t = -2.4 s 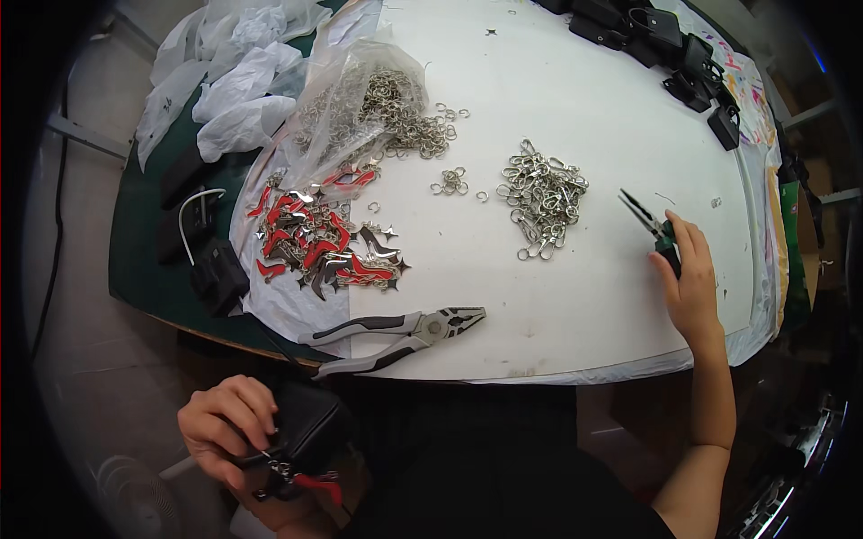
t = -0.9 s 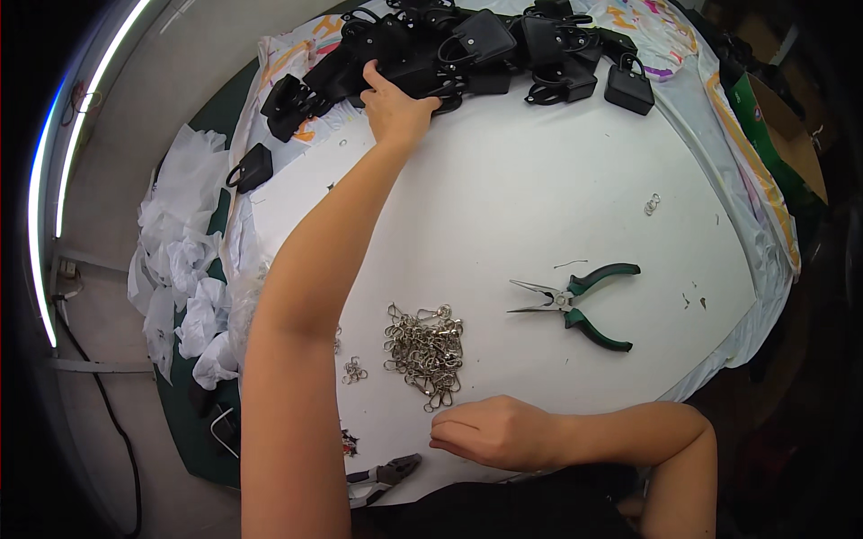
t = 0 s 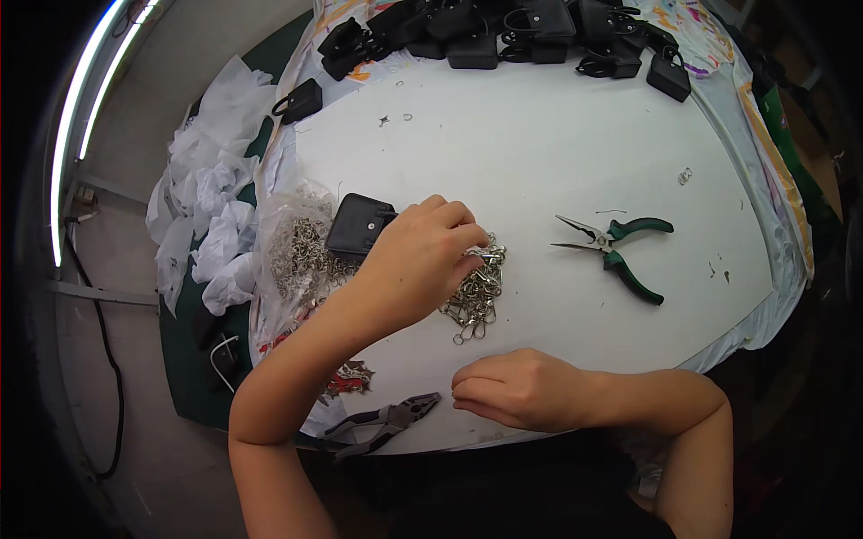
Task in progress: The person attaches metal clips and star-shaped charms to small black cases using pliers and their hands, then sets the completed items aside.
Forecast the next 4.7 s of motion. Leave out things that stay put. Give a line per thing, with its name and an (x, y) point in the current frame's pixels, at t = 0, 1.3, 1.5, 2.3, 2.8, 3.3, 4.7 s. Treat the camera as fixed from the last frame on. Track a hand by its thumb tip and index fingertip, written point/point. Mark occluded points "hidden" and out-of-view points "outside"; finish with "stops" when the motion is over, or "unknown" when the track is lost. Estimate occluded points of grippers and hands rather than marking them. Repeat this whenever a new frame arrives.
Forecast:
grey-handled combination pliers: (394, 418) (394, 418) (394, 418) (394, 418) (394, 418) (394, 418) (389, 457)
black mini handbag case: (361, 226) (361, 226) (361, 226) (399, 280) (426, 360) (482, 358) (425, 430)
silver metal swivel clip: (477, 252) (461, 315) (462, 324) (491, 319) (481, 372) hidden hidden
left hand: (475, 261)/(473, 245) (451, 324)/(457, 303) (459, 341)/(462, 317) (430, 320)/(396, 239) (463, 385)/(402, 311) (462, 417)/(386, 392) (378, 481)/(351, 473)
right hand: (465, 408)/(473, 397) (480, 330)/(471, 325) (481, 328)/(473, 325) (502, 316)/(503, 312) (477, 376)/(482, 366) (524, 342)/(519, 344) (457, 438)/(455, 436)

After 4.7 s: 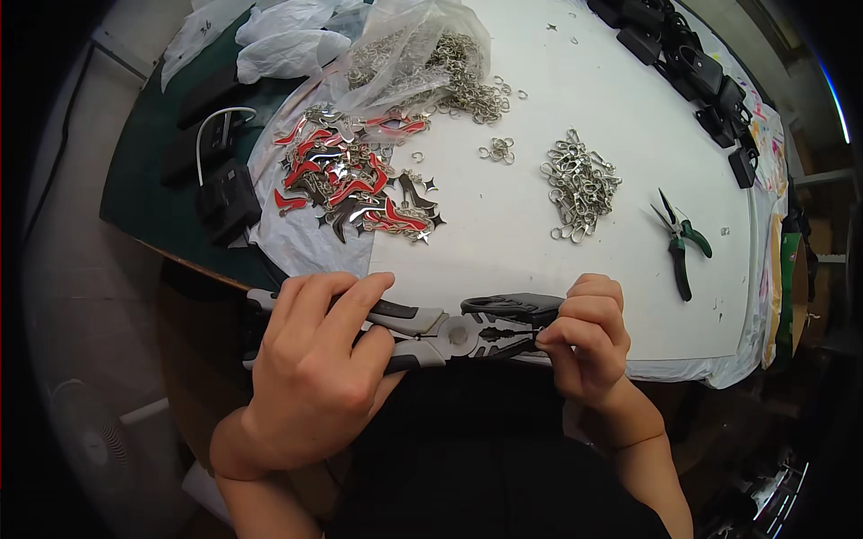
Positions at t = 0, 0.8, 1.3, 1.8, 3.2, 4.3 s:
green-handled needle-nose pliers: (677, 232) (677, 237) (604, 355) (595, 357) (660, 225) (664, 222)
grey-handled combination pliers: (452, 337) (435, 322) (418, 331) (407, 334) (429, 294) (429, 294)
black mini handbag case: (512, 313) (535, 326) (515, 322) (499, 334) (559, 277) (535, 267)
silver metal swivel clip: hidden (567, 312) (524, 313) (513, 318) (602, 274) hidden
left hand: (384, 374)/(365, 350) (379, 350)/(359, 322) (348, 345)/(364, 287) (344, 348)/(346, 275) (518, 287)/(562, 235) (408, 209)/(426, 194)
right hand: (526, 337)/(544, 330) (667, 265)/(698, 226) (601, 384)/(635, 310) (593, 402)/(615, 328) (652, 250)/(671, 225) (529, 186)/(528, 177)

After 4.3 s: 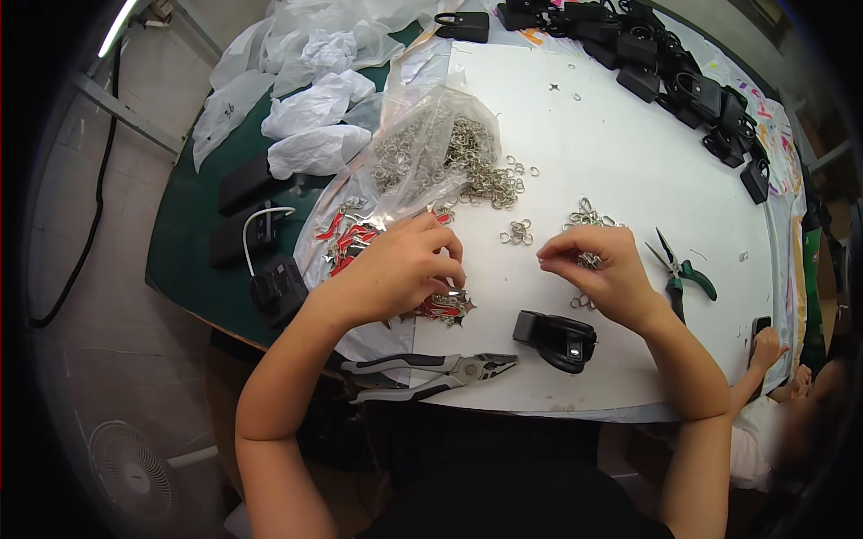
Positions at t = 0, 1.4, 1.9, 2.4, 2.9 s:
small metal jump ring: (542, 260) (541, 290) (543, 299) stops
left hand: (442, 292)/(457, 278) (515, 248)/(515, 243) (525, 264)/(525, 255) (522, 250)/(522, 236) (522, 242)/(524, 232)
right hand: (547, 264)/(545, 255) (551, 298)/(546, 288) (550, 306)/(547, 296) stops

